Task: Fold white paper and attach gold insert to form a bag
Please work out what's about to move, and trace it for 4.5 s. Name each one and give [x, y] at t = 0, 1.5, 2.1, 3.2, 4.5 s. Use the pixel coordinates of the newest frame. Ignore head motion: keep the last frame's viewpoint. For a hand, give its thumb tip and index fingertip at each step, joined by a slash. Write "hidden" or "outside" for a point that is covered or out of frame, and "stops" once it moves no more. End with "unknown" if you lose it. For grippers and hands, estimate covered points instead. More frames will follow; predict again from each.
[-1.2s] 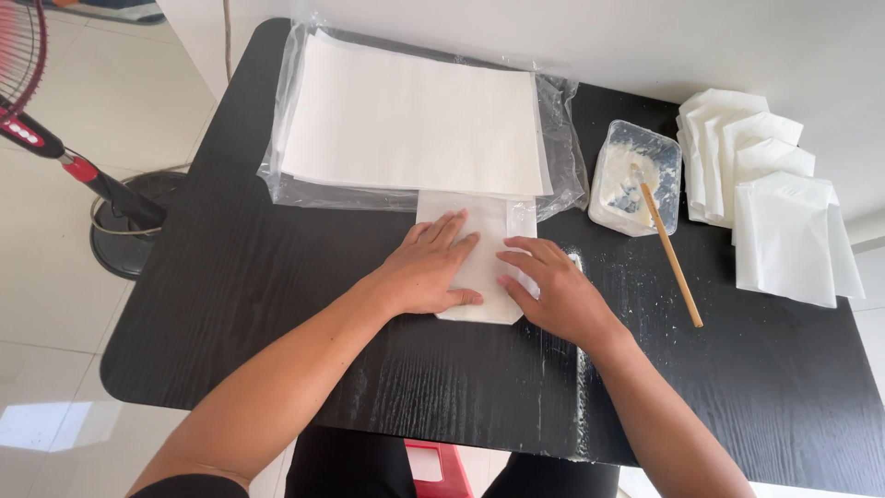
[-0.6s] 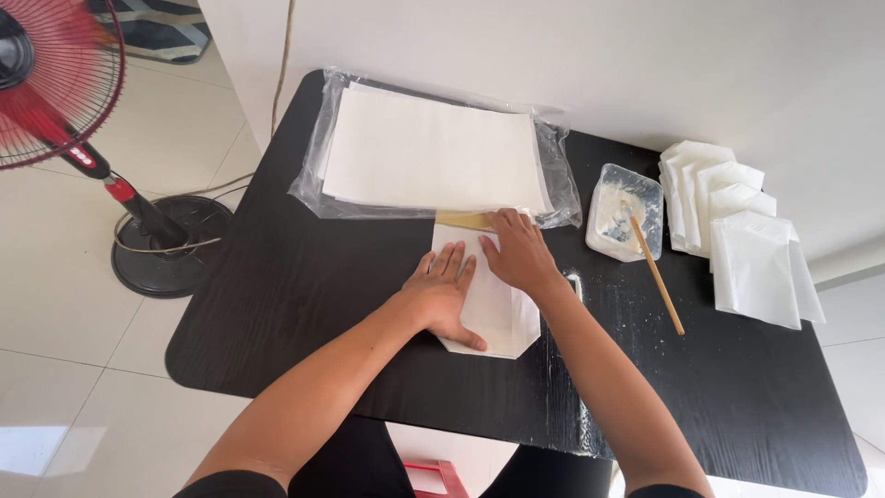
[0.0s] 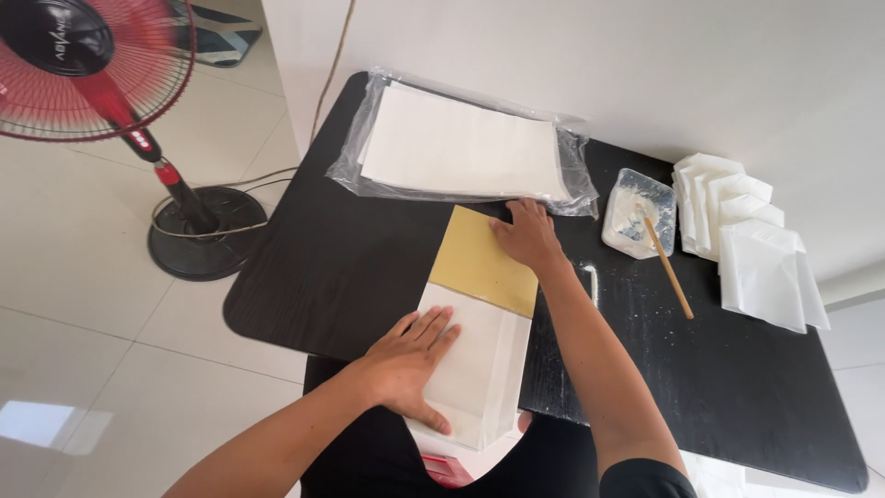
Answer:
white folded paper bag: [470, 364] [506, 395] [542, 391] [585, 390] [789, 407]
gold cardboard insert: [484, 266] [447, 341] [458, 362] [433, 336] [384, 366]
left hand: [449, 435]/[459, 324] [418, 356]/[383, 307] [376, 344]/[373, 362] [366, 313]/[359, 324] [351, 287]/[346, 300]
right hand: [493, 219]/[509, 204] [528, 401]/[531, 403] [548, 399]/[544, 402] [691, 437]/[711, 416] [853, 384]/[849, 376]

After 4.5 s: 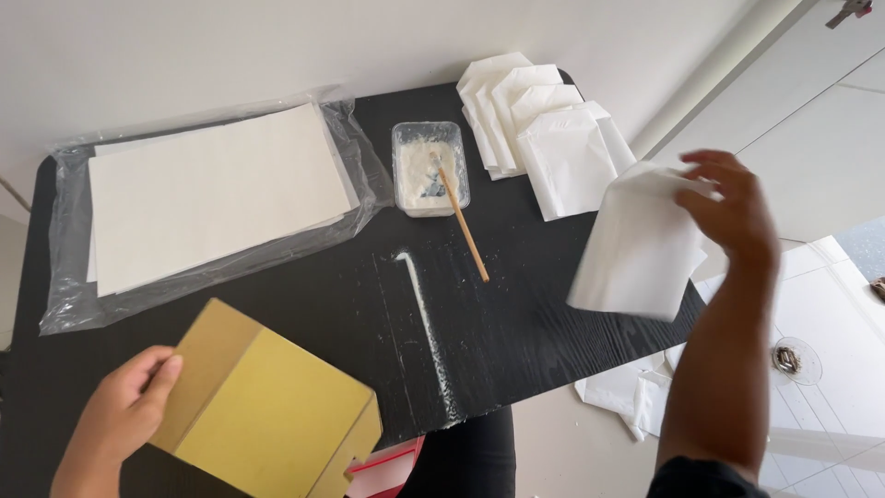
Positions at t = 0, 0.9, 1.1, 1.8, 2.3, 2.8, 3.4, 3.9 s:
white folded paper bag: [640, 242] [559, 161] stops
gold cardboard insert: [265, 408] [315, 336] [325, 314] [319, 314] [305, 332] [310, 345] [312, 293] [317, 289]
left hand: [174, 360]/[185, 372] [302, 326]/[274, 282] [309, 369]/[257, 297] [318, 364]/[262, 331] [263, 361]/[238, 335] [290, 358]/[231, 303] [316, 305]/[277, 258] [319, 294]/[282, 246]
right hand: [683, 193]/[679, 187] [589, 147]/[614, 123] [587, 180]/[607, 163] [352, 339]/[382, 299] [362, 336]/[383, 302] [334, 334]/[371, 256] [336, 357]/[358, 298] [335, 356]/[361, 305]

